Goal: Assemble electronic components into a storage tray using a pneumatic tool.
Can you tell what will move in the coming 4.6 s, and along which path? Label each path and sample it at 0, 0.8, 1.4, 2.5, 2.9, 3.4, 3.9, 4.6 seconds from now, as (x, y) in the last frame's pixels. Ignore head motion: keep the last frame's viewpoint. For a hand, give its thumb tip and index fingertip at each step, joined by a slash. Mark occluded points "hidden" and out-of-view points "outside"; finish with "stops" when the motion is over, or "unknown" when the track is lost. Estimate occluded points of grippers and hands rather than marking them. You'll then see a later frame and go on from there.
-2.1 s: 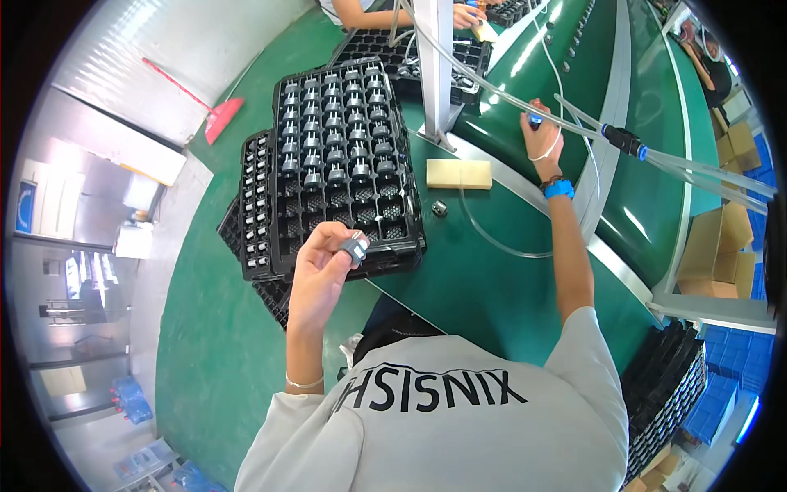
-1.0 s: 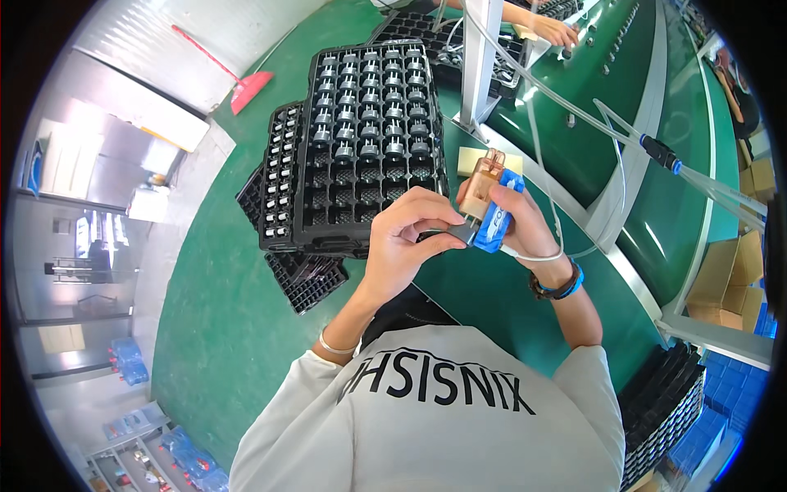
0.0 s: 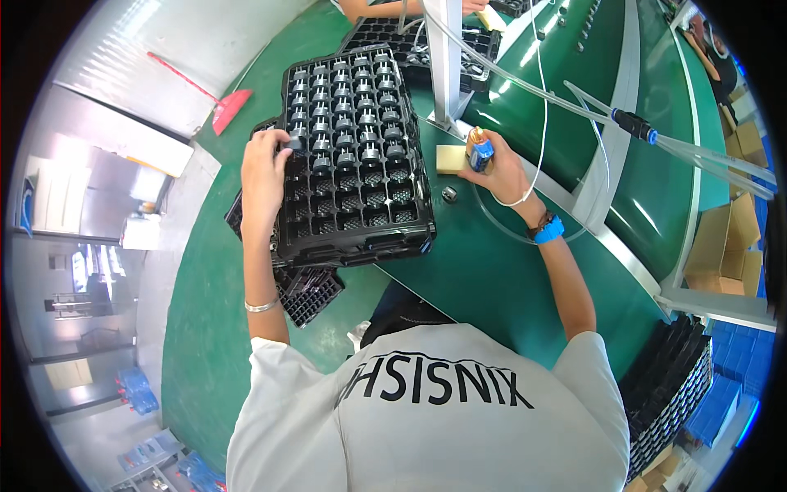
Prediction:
blue and amber pneumatic tool: (480, 148) (554, 106) (464, 188) (488, 146) (481, 146) (484, 143) (552, 104) (458, 182)
grey two-pin plug: (476, 162) (526, 109) (560, 74) stops
grey two-pin plug: (294, 143) (342, 216) (429, 224) (470, 169) (477, 160) hidden hidden (538, 106)
grey two-pin plug: (298, 129) (298, 129) (298, 129) (293, 141) (295, 132) (306, 140) (335, 200) (429, 219)
left hand: (287, 152)/(286, 141) (339, 226)/(330, 202) (427, 237)/(428, 212) (296, 147)/(298, 132) (298, 136)/(298, 125) (292, 142)/(297, 129) (328, 201)/(330, 182) (427, 231)/(424, 205)
right hand: (464, 172)/(481, 134) (544, 104)/(553, 99) (466, 172)/(431, 172) (477, 152)/(483, 134) (466, 162)/(482, 132) (469, 150)/(482, 127) (542, 103)/(552, 93) (461, 169)/(428, 170)

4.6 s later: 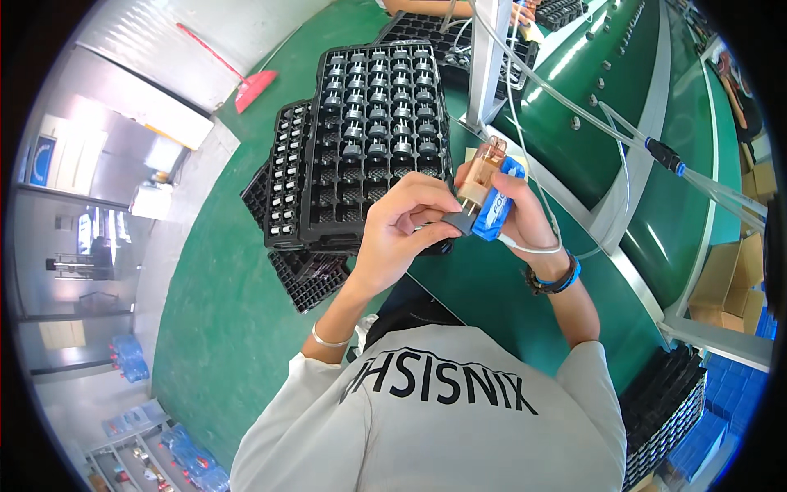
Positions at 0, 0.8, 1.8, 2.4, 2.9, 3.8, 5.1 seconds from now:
blue and amber pneumatic tool: (489, 188) (504, 154) (577, 120) (523, 165) (513, 197) (508, 156) (505, 155)
grey two-pin plug: (332, 101) (327, 102) (337, 183) (464, 209) (478, 229) hidden hidden
grey two-pin plug: (334, 85) (334, 85) (334, 85) (334, 85) (334, 85) (327, 88) (425, 280)
left hand: (454, 233)/(454, 207) (326, 109)/(327, 98) (320, 181)/(330, 167) (457, 220)/(456, 191) (475, 241)/(475, 216) (327, 96)/(331, 84) (419, 284)/(423, 267)
right hand: (495, 175)/(460, 172) (492, 169)/(507, 144) (563, 117)/(574, 113) (534, 145)/(510, 137) (520, 179)/(485, 174) (496, 165)/(506, 142) (493, 161)/(504, 146)

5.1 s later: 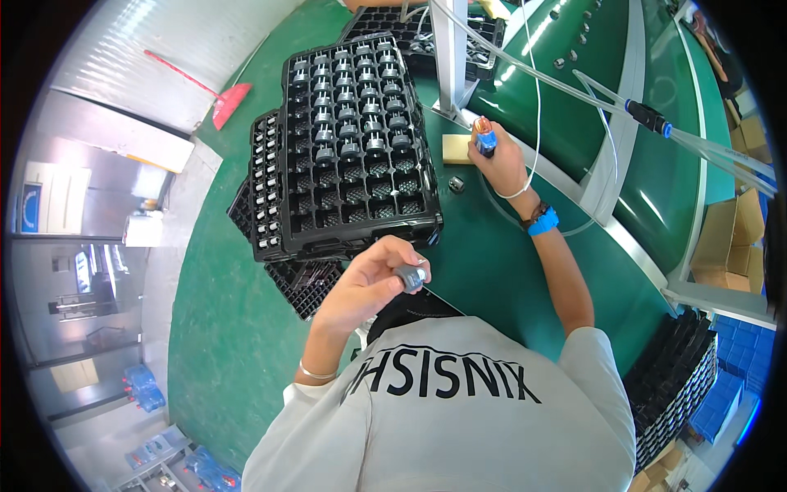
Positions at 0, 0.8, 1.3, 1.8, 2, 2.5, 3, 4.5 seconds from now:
blue and amber pneumatic tool: (484, 138) (480, 140) (481, 139) (482, 140) (483, 140) (484, 139) (483, 137) (477, 189)
grey two-pin plug: (411, 276) (456, 300) (461, 300) (464, 299) (466, 298) (466, 302) (471, 304) (442, 227)
left hand: (405, 281)/(409, 262) (450, 312)/(460, 290) (456, 313)/(462, 293) (460, 314)/(465, 294) (460, 313)/(465, 293) (461, 315)/(467, 297) (463, 316)/(470, 295) (443, 233)/(434, 197)
right hand: (473, 145)/(482, 129) (467, 146)/(479, 133) (469, 146)/(481, 134) (471, 146)/(482, 135) (471, 145)/(482, 134) (472, 146)/(483, 133) (471, 142)/(483, 133) (473, 175)/(446, 168)

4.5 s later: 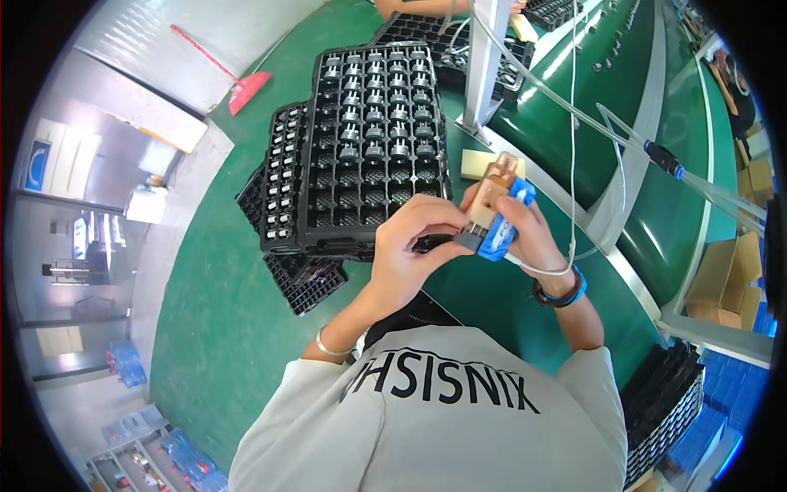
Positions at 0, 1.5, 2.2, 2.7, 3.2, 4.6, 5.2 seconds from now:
blue and amber pneumatic tool: (500, 207) (507, 156) (558, 142) (515, 192) (530, 165) (582, 128) (508, 194)
grey two-pin plug: (331, 74) (335, 67) (444, 193) (483, 223) (499, 173) hidden (584, 129)
grey two-pin plug: (332, 61) (332, 61) (332, 61) (332, 61) (332, 61) (377, 178) (474, 222)
left hand: (464, 245)/(462, 209) (334, 67)/(332, 59) (435, 202)/(430, 175) (472, 234)/(474, 208) (410, 146)/(409, 117) (379, 181)/(374, 155) (469, 239)/(470, 207)
right hand: (500, 193)/(472, 183) (492, 163)/(506, 146) (550, 136)/(550, 126) (526, 175)/(485, 175) (523, 165)/(511, 155) (573, 122)/(582, 120) (519, 181)/(477, 174)

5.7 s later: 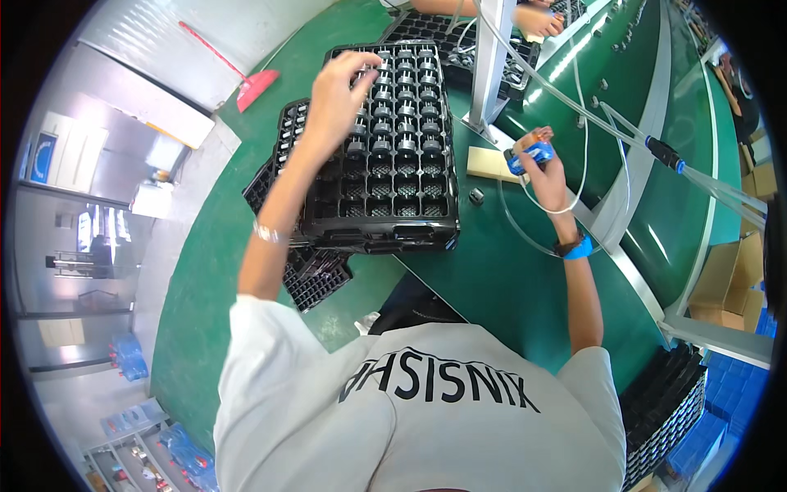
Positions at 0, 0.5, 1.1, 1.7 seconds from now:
blue and amber pneumatic tool: (531, 151) (508, 155) (507, 153) (582, 125)
grey two-pin plug: (363, 56) (361, 57) (358, 56) (391, 135)
left hand: (376, 80)/(379, 69) (359, 62)/(362, 55) (360, 58)/(356, 51) (381, 133)/(387, 120)
right hand: (521, 154)/(522, 141) (490, 172)/(513, 141) (488, 166)/(510, 142) (573, 121)/(583, 118)

